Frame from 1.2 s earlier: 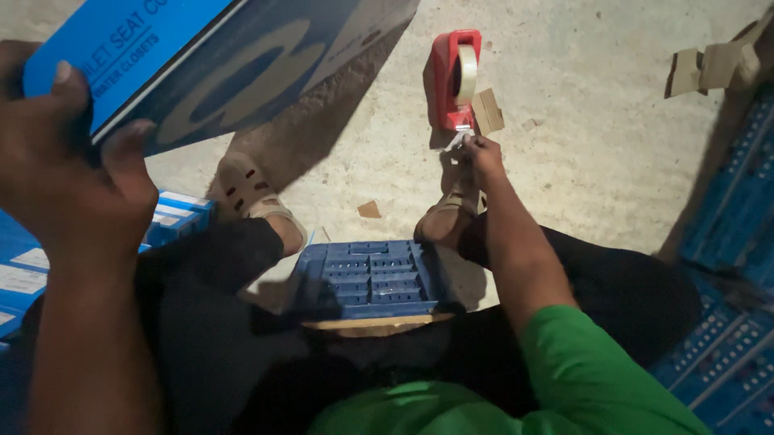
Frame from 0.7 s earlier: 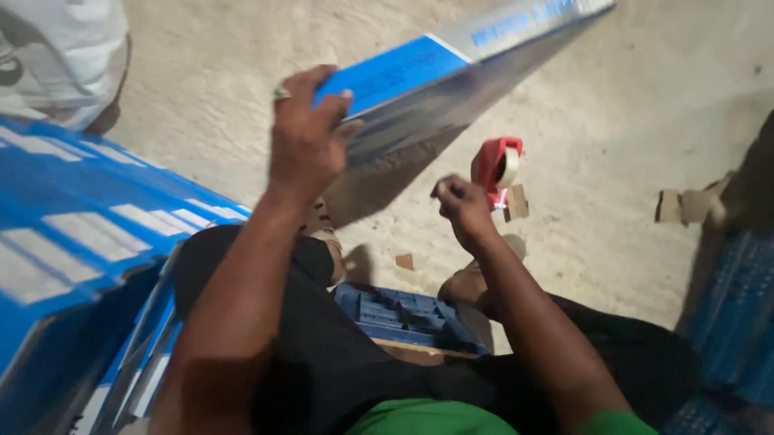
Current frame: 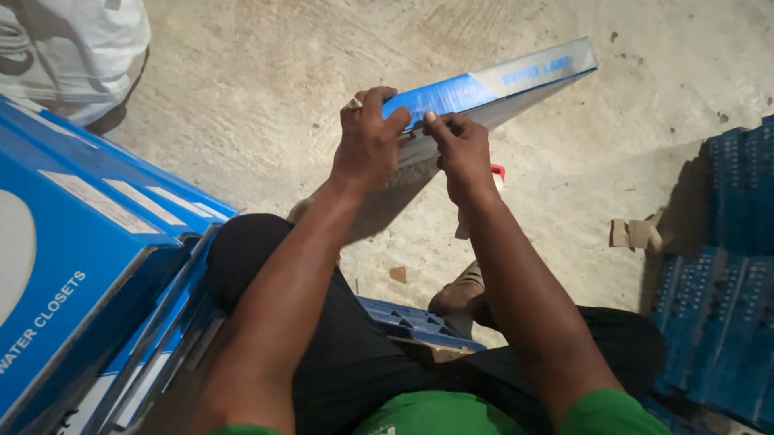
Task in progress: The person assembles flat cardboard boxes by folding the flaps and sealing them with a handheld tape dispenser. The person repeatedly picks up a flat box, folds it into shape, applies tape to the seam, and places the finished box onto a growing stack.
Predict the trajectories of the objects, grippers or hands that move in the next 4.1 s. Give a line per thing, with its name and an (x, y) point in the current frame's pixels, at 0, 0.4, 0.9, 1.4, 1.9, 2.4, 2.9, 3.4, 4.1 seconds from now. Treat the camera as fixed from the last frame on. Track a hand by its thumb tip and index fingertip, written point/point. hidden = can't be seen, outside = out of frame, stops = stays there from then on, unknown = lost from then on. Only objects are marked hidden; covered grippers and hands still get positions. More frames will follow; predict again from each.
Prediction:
blue and white toilet seat cover box: (450, 127) (450, 131) (444, 135) (442, 132) (453, 137) (475, 118) outside outside outside
left hand: (401, 136)/(408, 118) (418, 145)/(405, 118) (420, 140)/(406, 104) (407, 139)/(405, 95) (420, 145)/(408, 81) (483, 94)/(472, 63) outside outside (53, 408)/outside
right hand: (429, 115)/(426, 134) (427, 129)/(435, 137) (428, 133)/(467, 86) (429, 135)/(442, 81) (477, 165)/(517, 93) (518, 217)/(524, 199) (477, 192)/(476, 172) (476, 209)/(471, 187) (319, 209)/(300, 176)

